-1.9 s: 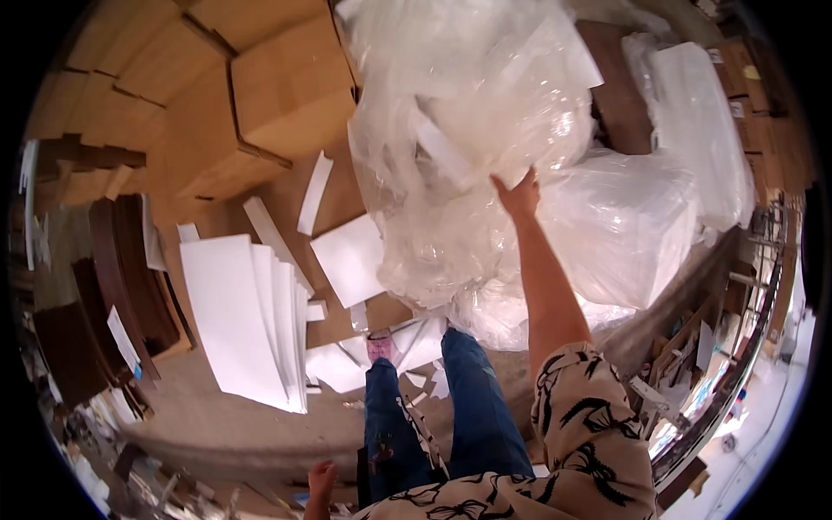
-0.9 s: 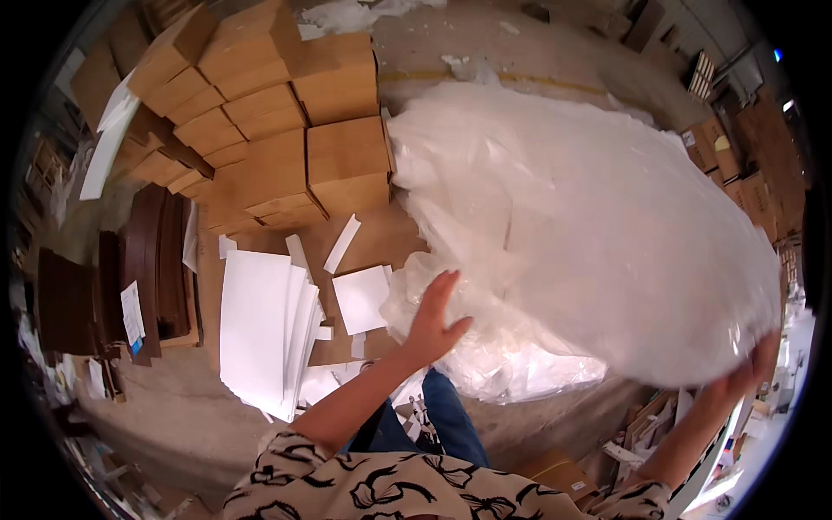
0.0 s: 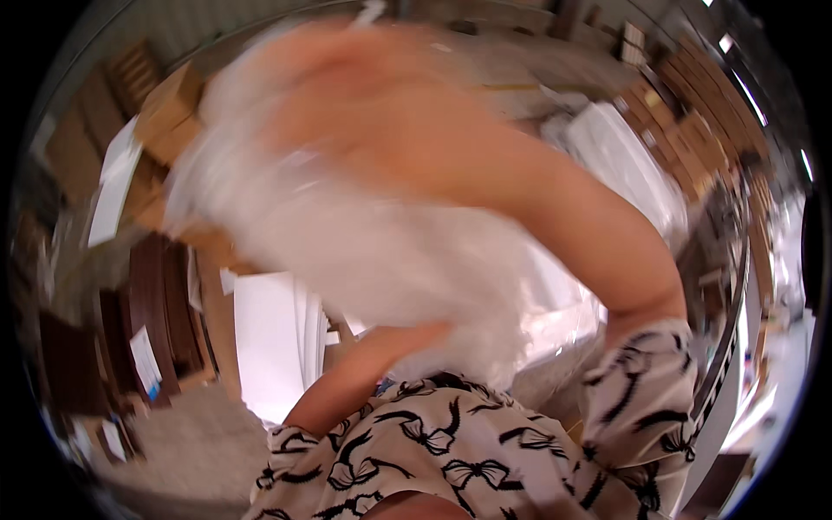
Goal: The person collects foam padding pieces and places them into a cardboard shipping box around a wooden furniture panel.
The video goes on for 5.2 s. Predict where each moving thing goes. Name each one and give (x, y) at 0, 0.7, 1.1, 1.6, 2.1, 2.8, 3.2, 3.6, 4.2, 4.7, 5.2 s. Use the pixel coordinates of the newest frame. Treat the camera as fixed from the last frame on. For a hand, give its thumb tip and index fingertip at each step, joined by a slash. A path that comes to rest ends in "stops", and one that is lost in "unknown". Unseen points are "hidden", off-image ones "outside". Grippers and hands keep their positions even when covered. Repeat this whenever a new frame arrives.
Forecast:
large clear plastic bag of foam strips: (377, 234) (313, 288) (313, 311) (331, 331) (341, 296) (341, 296) (341, 296) (357, 286) (377, 273) (376, 267) (383, 274)
small bunch of white foam strips: (406, 190) (406, 190) (356, 237) (394, 224) (387, 247) (363, 335) (207, 331) (228, 304) stops
left hand: (460, 304)/(448, 247) (192, 382)/(196, 367) (215, 479)/(208, 437) (249, 466)/(238, 465) (384, 300)/(370, 304) (374, 385)/(344, 357) (232, 360)/(199, 344) (373, 307)/(366, 292) (407, 318)/(399, 320) (419, 282)/(401, 280) (386, 351)/(375, 356)
right hand: (361, 117)/(328, 102) (435, 260)/(450, 248) (383, 271)/(396, 245) (449, 222)/(453, 226) (431, 284)/(436, 281) (424, 367)/(422, 356) (435, 281)/(454, 251) (458, 263)/(459, 264) (407, 277)/(411, 276) (420, 255)/(424, 252) (446, 205)/(452, 206)

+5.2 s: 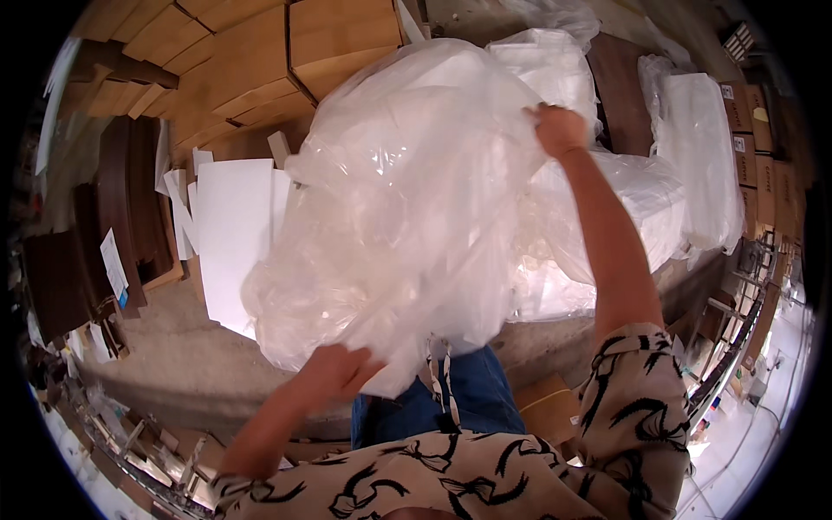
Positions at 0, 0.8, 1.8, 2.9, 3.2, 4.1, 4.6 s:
large clear plastic bag of foam strips: (397, 214) (378, 204) (397, 202) (387, 213) stops
bunch of white foam strips: hidden hidden hidden (482, 213) (482, 213) (427, 217) (110, 236)
left hand: (377, 364)/(360, 365) (443, 279)/(412, 239) (501, 278)/(485, 292) (455, 248)/(431, 223) (476, 232)/(446, 207) (408, 326)/(322, 252) (131, 234)/(88, 250)
right hand: (527, 117)/(533, 120) (436, 185)/(417, 176) (511, 258)/(516, 254) (524, 178)/(525, 172) (505, 211)/(497, 201) (462, 250)/(465, 220) (489, 283)/(516, 245)

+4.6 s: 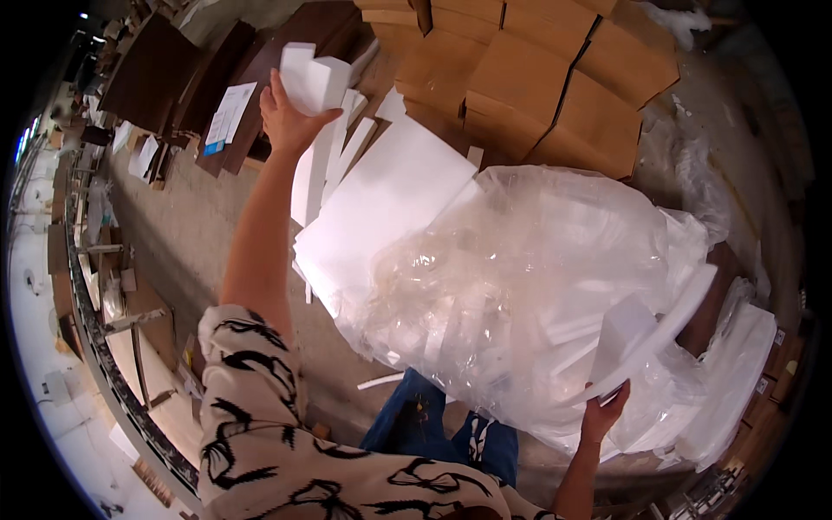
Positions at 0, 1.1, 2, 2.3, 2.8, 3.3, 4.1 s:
large clear plastic bag of foam strips: (514, 292) (514, 292) (514, 292) (514, 292) (514, 292) (515, 284) (519, 268)
bunch of white foam strips: (312, 91) (384, 160) stops
bunch of wide white foam strips: hidden (568, 336) (632, 394) (657, 343) (383, 148) (421, 179) (421, 179)
bundle of long white foam strips: hidden hidden hidden hidden hidden (572, 345) (573, 321)
left hand: (336, 113)/(272, 76) (560, 325)/(566, 314) (583, 368)/(616, 334) (598, 379)/(630, 321) (354, 123)/(338, 99) (549, 360)/(548, 352) (593, 232)/(593, 197)
right hand: (589, 389)/(621, 373) (594, 316)/(606, 323) (694, 421)/(711, 424) (705, 394)/(722, 360) (481, 134)/(500, 136) (585, 343)/(581, 350) (607, 319)/(601, 314)

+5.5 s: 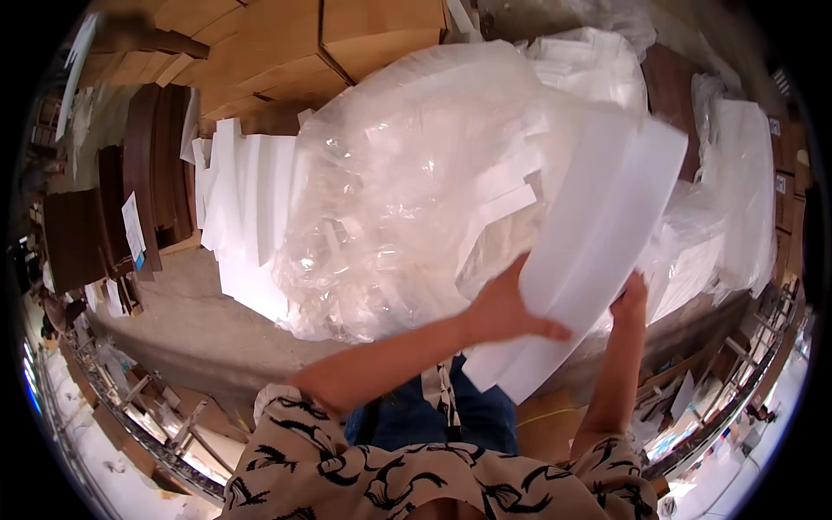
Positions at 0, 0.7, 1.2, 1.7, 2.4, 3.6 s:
large clear plastic bag of foam strips: (410, 195) (410, 195) (410, 195) (426, 200) stops
bundle of long white foam strips: (591, 240) (196, 193) (192, 184) stops
stack of long white foam sheets: hidden hidden hidden hidden (477, 205) (571, 323)
left hand: (557, 347)/(537, 259) (175, 297)/(150, 259) (249, 253)/(236, 237) (460, 266)/(454, 252) (438, 227)/(457, 175) (480, 370)/(496, 290)
right hand: (626, 269)/(611, 247) (152, 198)/(166, 171) (410, 282)/(410, 288) (498, 254)/(504, 251) (517, 197)/(522, 184) (544, 374)/(548, 346)

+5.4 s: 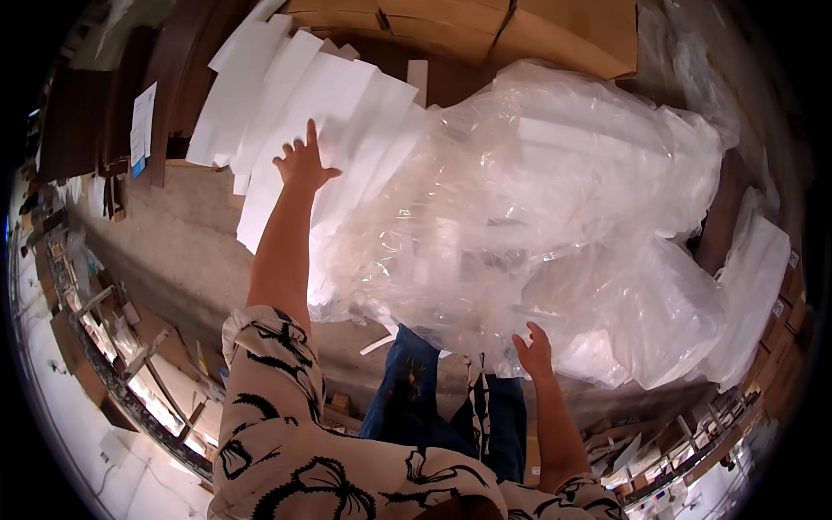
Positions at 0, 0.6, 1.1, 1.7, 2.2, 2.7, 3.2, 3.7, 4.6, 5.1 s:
large clear plastic bag of foam strips: (501, 201) (516, 219) (567, 240) (681, 222) (730, 242) (669, 244) (661, 248) (655, 271) (621, 308) (621, 310)
stack of long white foam sheets: (331, 130) (357, 143) stops
clear plastic bag of square foam sheets: (686, 162) (686, 162) (686, 162) (686, 162) (686, 162) (686, 162) (686, 162) (686, 162) (620, 203) (594, 179)
left hand: (331, 170)/(306, 121) (398, 219)/(369, 173) (591, 405)/(591, 380) (563, 460)/(570, 441) (392, 440)/(385, 425) (413, 455)/(404, 443) (403, 418)/(396, 404) (447, 277)/(445, 266) (593, 216)/(608, 213) (564, 140)/(557, 127)
right hand: (514, 337)/(529, 321) (563, 386)/(556, 381) (601, 435)/(604, 407) unknown

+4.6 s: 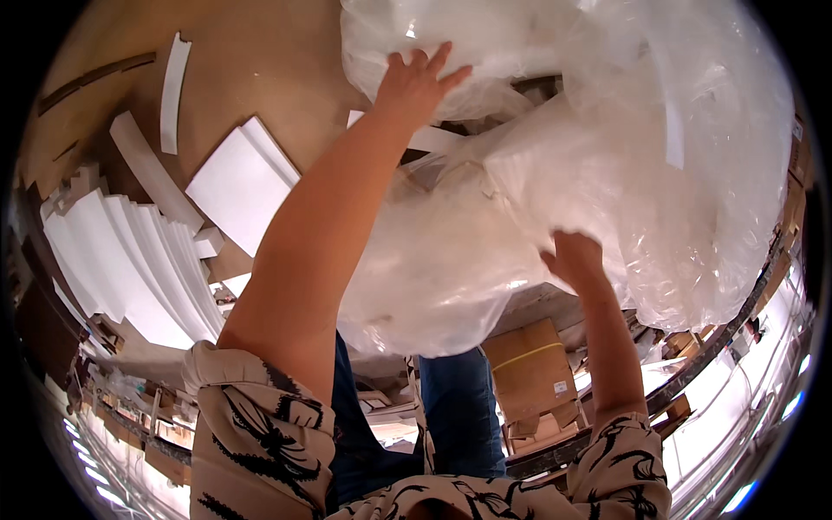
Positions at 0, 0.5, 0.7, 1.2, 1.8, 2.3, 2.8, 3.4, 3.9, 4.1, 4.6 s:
clear plastic bag of square foam sheets: (449, 45) (359, 45) (367, 45) (388, 78) (395, 58) (395, 58) outside (424, 37) (410, 35) stops
stack of square white foam sheets: hidden (450, 28) (450, 28) (421, 32) (446, 61) (405, 220) (239, 180) stops
stack of square white foam sheets: hidden hidden hidden hidden hidden hidden hidden hidden hidden (454, 55) outside
left hand: (418, 92)/(450, 71) (246, 50)/(232, 43) (397, 57)/(422, 34) (342, 12)/outside (415, 168)/(407, 124) (347, 405)/(343, 388) (346, 404)/(337, 389) (358, 399)/(353, 389) (354, 398)/(349, 388) (352, 397)/(347, 387) (344, 399)/(336, 387)
right hand: (546, 249)/(555, 243) (385, 95)/(397, 73) (360, 123)/(359, 106) (451, 38)/outside (478, 76)/(453, 14) (585, 350)/(739, 234) (369, 109)/(380, 111) outside (461, 12)/outside (484, 62)/(469, 21) (644, 274)/(641, 179)

